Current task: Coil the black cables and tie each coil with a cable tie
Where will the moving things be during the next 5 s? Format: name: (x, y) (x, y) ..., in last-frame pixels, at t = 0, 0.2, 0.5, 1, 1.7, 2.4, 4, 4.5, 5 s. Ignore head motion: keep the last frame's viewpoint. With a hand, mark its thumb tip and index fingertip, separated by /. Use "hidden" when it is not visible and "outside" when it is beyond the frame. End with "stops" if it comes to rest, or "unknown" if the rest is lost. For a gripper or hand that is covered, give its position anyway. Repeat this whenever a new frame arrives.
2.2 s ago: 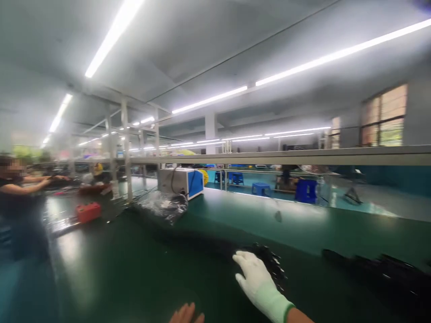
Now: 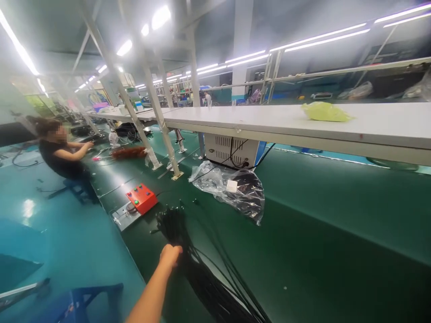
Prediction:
bundle of long black cables: (209, 289) (204, 283) (198, 274) (187, 261) (184, 262) (234, 312) hidden outside outside

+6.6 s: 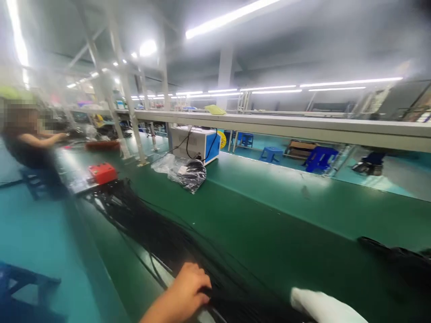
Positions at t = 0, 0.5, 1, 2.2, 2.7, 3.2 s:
bundle of long black cables: (176, 251) (174, 269) (191, 284) (183, 272) (197, 292) (197, 292)
left hand: (210, 303)/(213, 299) outside outside (236, 310)/(233, 293) outside outside

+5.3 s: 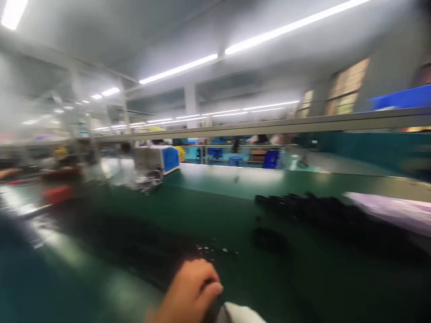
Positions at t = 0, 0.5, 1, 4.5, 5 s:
single black cable: (221, 311) (266, 322) outside (268, 291) (257, 295)
left hand: (220, 288)/(223, 299) (263, 307)/(258, 315) (256, 297)/(262, 321) unknown

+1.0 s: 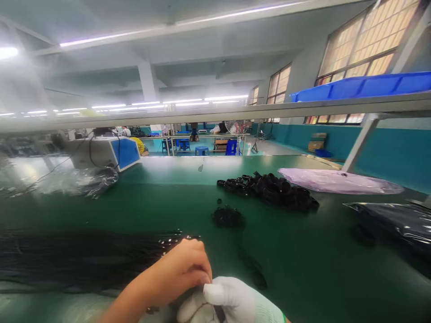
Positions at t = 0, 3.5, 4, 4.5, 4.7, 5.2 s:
single black cable: (210, 303) (217, 263) (211, 268) (207, 277) (193, 298) (212, 270)
right hand: (204, 287)/(188, 322) (210, 253)/(204, 252) unknown

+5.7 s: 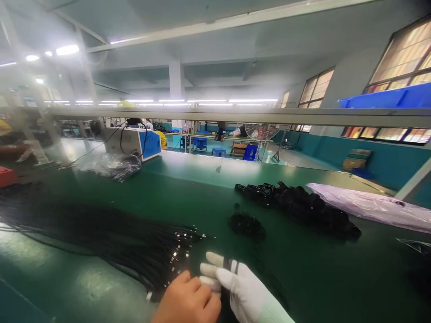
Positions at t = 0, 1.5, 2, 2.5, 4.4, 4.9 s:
single black cable: (226, 284) hidden hidden (222, 295) (280, 252) (248, 260)

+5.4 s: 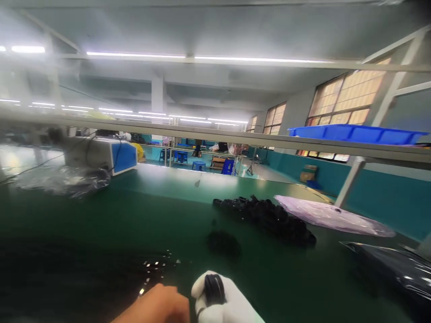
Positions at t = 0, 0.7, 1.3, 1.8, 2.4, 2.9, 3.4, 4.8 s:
single black cable: (214, 291) (195, 306) (212, 303) (201, 304) (195, 297) (191, 290) (188, 296) (196, 288)
thin black cable tie: (195, 292) (188, 302) (196, 282) (194, 287) (193, 280) hidden hidden hidden
left hand: outside outside/(195, 316) (190, 279)/(196, 271) (193, 288)/(202, 275) (191, 280)/(193, 270) (192, 292)/(188, 292) (174, 289)/(187, 279) (184, 274)/(197, 274)
right hand: (198, 315)/(198, 289) outside/(186, 280) (210, 322)/(196, 284) (212, 260)/(181, 297) (205, 271)/(182, 287) (189, 310)/(184, 279) (187, 320)/(182, 294) (195, 304)/(185, 282)

